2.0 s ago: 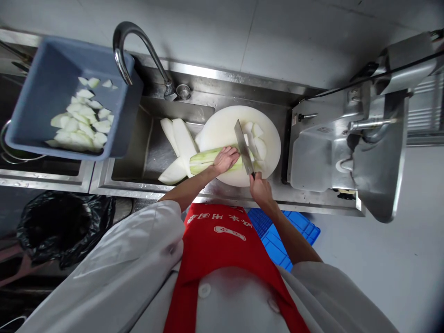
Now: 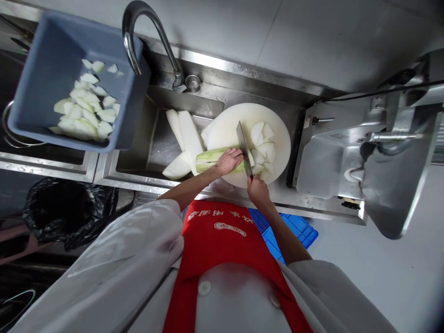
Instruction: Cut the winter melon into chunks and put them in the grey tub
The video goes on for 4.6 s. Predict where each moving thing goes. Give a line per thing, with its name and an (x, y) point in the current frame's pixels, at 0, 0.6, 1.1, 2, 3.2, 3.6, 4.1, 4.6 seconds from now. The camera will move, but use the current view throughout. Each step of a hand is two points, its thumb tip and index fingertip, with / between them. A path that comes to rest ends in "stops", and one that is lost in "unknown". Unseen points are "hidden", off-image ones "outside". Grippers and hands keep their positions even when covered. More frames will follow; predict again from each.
left hand: (243, 159)/(243, 159) (241, 160)/(241, 160) (227, 175)/(231, 153) (244, 155)/(242, 157) (242, 155)/(241, 156) stops
right hand: (248, 178)/(252, 180) (251, 184)/(255, 187) (248, 170)/(252, 171) (258, 183)/(262, 186) (252, 171)/(256, 173) (249, 174)/(253, 175) (254, 178)/(259, 180) (249, 175)/(254, 176)

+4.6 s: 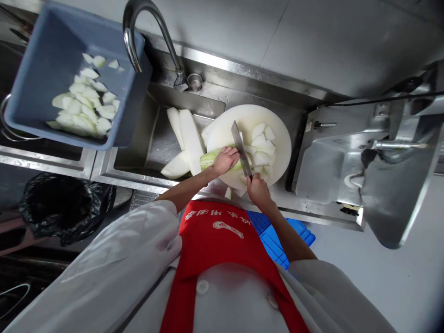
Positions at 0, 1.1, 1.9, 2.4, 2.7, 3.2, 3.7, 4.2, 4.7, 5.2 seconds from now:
steel cleaver: (241, 152) (241, 146) (248, 147) (244, 147) (245, 141) (248, 148) (243, 150) (237, 144) stops
left hand: (240, 157)/(239, 158) (226, 178)/(230, 161) (245, 156)/(244, 157) (245, 156)/(244, 157) (244, 155)/(243, 157) (244, 156)/(244, 157) (241, 157)/(241, 157) (240, 158)/(240, 158) (238, 160)/(237, 158) (237, 159)/(235, 152)
right hand: (248, 177)/(253, 178) (252, 169)/(255, 171) (256, 172)/(259, 174) (252, 172)/(257, 174) (254, 167)/(257, 169) (256, 175)/(260, 179) (252, 177)/(256, 180) (247, 170)/(251, 174) (254, 169)/(257, 172) (250, 167)/(254, 169)

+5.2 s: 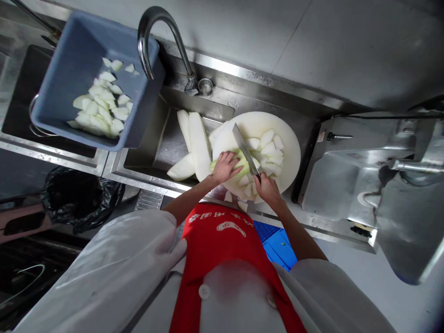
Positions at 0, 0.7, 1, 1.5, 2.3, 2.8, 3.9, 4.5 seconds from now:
steel cleaver: (246, 152) (241, 146) (246, 143) (246, 152) (250, 151) (244, 140) (246, 151) (244, 144)
long pale green winter melon slab: (230, 166) (228, 164) (228, 164) (230, 166) (229, 156) stops
left hand: (242, 168)/(240, 160) (244, 162)/(245, 161) (242, 164)/(242, 164) (238, 176)/(237, 161) (245, 151)/(244, 152) (243, 152)/(243, 154) (240, 154)/(242, 154) (239, 154)/(240, 155)
right hand: (255, 177)/(259, 179) (249, 173)/(253, 176) (254, 170)/(258, 173) (251, 177)/(255, 180) (261, 180)/(266, 182) (253, 166)/(258, 169) (257, 178)/(264, 181) (256, 170)/(261, 172)

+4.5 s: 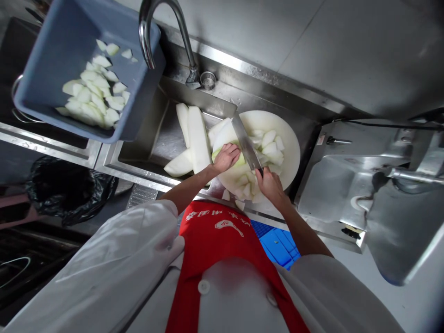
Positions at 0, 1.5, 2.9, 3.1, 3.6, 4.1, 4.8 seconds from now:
steel cleaver: (246, 143) (241, 141) (244, 159) (246, 164) (241, 157) (243, 148) (237, 145)
left hand: (241, 154)/(241, 155) (238, 155)/(239, 156) (236, 157)/(238, 156) (236, 157)/(238, 157) (236, 157)/(238, 157) (234, 158)/(236, 157) (232, 158)/(234, 158)
right hand: (257, 171)/(262, 173) (250, 165)/(253, 170) (254, 188)/(260, 191) (256, 191)/(261, 195) (248, 183)/(252, 187) (251, 176)/(256, 180) (245, 169)/(247, 174)

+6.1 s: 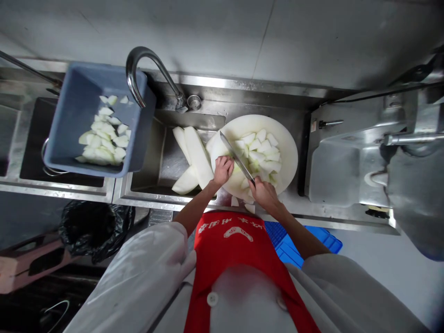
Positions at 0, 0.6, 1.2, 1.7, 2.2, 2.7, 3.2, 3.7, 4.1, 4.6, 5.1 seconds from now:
steel cleaver: (237, 158) (229, 151) (238, 165) (233, 155) (226, 154) (233, 163) (230, 156) (223, 155) (231, 160) (231, 164) (230, 155)
long pale green winter melon slab: (228, 168) (225, 168) (224, 170) (224, 171) (222, 171) (223, 173) stops
left hand: (233, 163)/(234, 162) (232, 164)/(234, 162) (232, 165)/(234, 165) (231, 167)/(234, 167) (230, 168)/(233, 167) (230, 168)/(234, 167) (228, 170)/(231, 168) stops
right hand: (249, 182)/(254, 183) (241, 173)/(245, 176) (250, 188)/(256, 190) (247, 180)/(254, 182) (238, 173)/(243, 176) (245, 186)/(251, 189) (244, 179)/(250, 181) (235, 176)/(240, 179) (245, 181)/(250, 182) (245, 187)/(251, 189) (245, 177)/(251, 179)

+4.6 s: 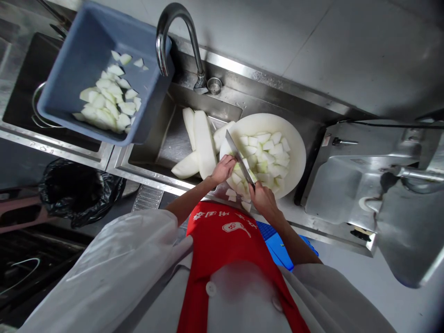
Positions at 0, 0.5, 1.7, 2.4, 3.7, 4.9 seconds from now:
steel cleaver: (240, 159) (241, 150) (236, 152) (234, 150) (233, 146) (233, 146)
right hand: (249, 185)/(254, 188) (251, 176)/(256, 179) (246, 178)/(251, 181) (243, 176)/(249, 179) (243, 171)/(248, 175) (244, 172)/(248, 175)

